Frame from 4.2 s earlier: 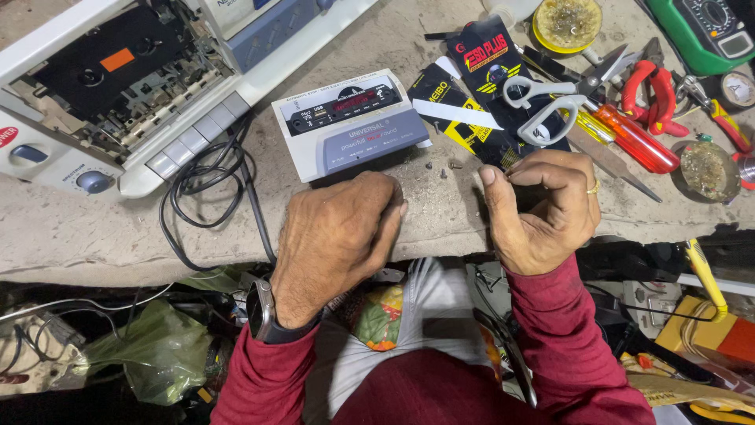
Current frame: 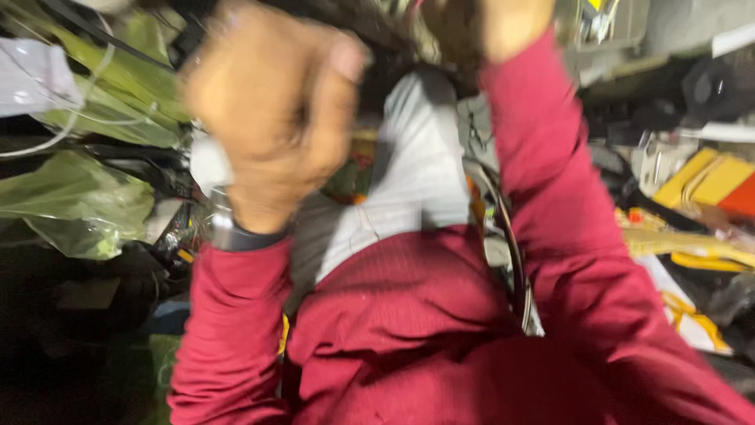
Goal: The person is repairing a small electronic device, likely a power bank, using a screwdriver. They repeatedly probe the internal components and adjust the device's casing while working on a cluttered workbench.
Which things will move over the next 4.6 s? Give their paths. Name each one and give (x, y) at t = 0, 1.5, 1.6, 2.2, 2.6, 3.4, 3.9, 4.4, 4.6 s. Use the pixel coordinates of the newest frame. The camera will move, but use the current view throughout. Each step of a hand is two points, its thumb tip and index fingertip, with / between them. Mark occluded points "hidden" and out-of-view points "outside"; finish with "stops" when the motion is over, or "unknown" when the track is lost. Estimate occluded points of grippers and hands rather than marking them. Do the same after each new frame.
thin pink tool: hidden (351, 75) (349, 64) (327, 46) stops
left hand: (328, 33)/(288, 5) (362, 70)/(358, 51) (360, 61)/(355, 45) (354, 20)/(352, 19) (356, 14)/(352, 11) (354, 19)/(351, 15) stops
right hand: (400, 50)/(399, 36) (431, 34)/(392, 57) (433, 11)/(407, 60) outside/(389, 10) outside/(390, 6) outside outside outside/(374, 3) outside/(375, 7)

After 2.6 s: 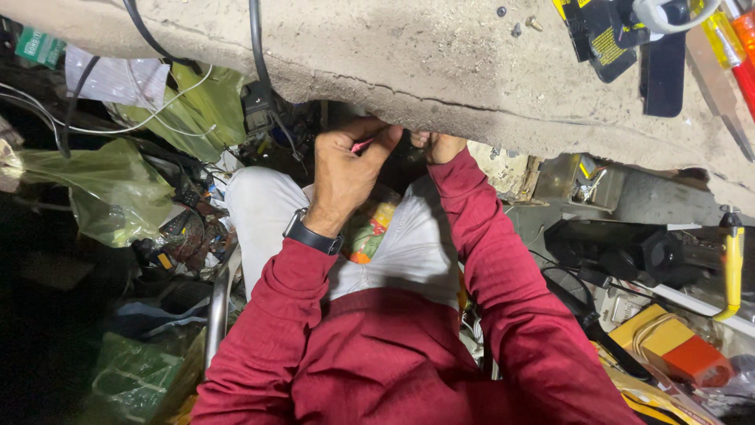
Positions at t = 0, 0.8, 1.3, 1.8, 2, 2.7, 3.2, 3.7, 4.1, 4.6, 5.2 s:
right hand: (440, 109)/(423, 119) (445, 102)/(414, 114) (450, 96)/(407, 110) (452, 100)/(412, 116) (448, 100)/(411, 118) stops

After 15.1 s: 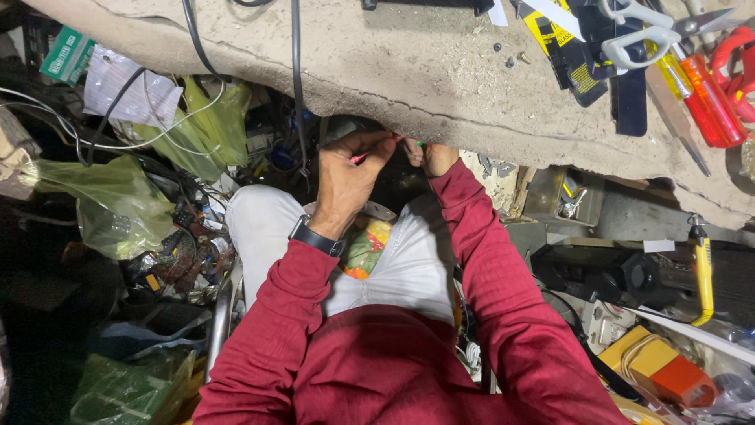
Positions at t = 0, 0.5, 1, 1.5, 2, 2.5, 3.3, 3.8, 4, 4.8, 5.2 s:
right hand: (438, 113)/(408, 139) (431, 113)/(404, 136) (440, 113)/(403, 130) (436, 111)/(404, 134) (431, 112)/(400, 130) (435, 110)/(400, 119) (436, 108)/(404, 128) (437, 113)/(397, 124) (437, 110)/(399, 118) (436, 110)/(404, 131) (430, 107)/(407, 141)

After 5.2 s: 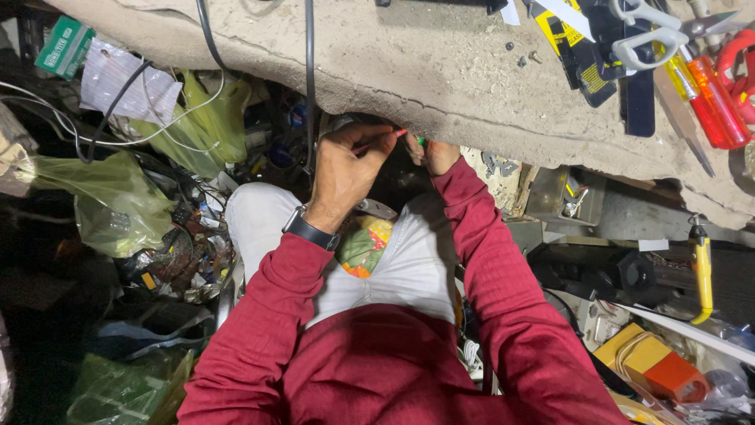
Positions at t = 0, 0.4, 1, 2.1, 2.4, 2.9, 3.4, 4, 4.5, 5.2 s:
right hand: (436, 109)/(413, 142) (439, 107)/(417, 144) (433, 111)/(407, 116) (428, 103)/(394, 117) (421, 101)/(394, 131) (433, 107)/(401, 126) (433, 110)/(405, 118) (422, 105)/(401, 116) (424, 109)/(400, 131) (418, 114)/(399, 128)

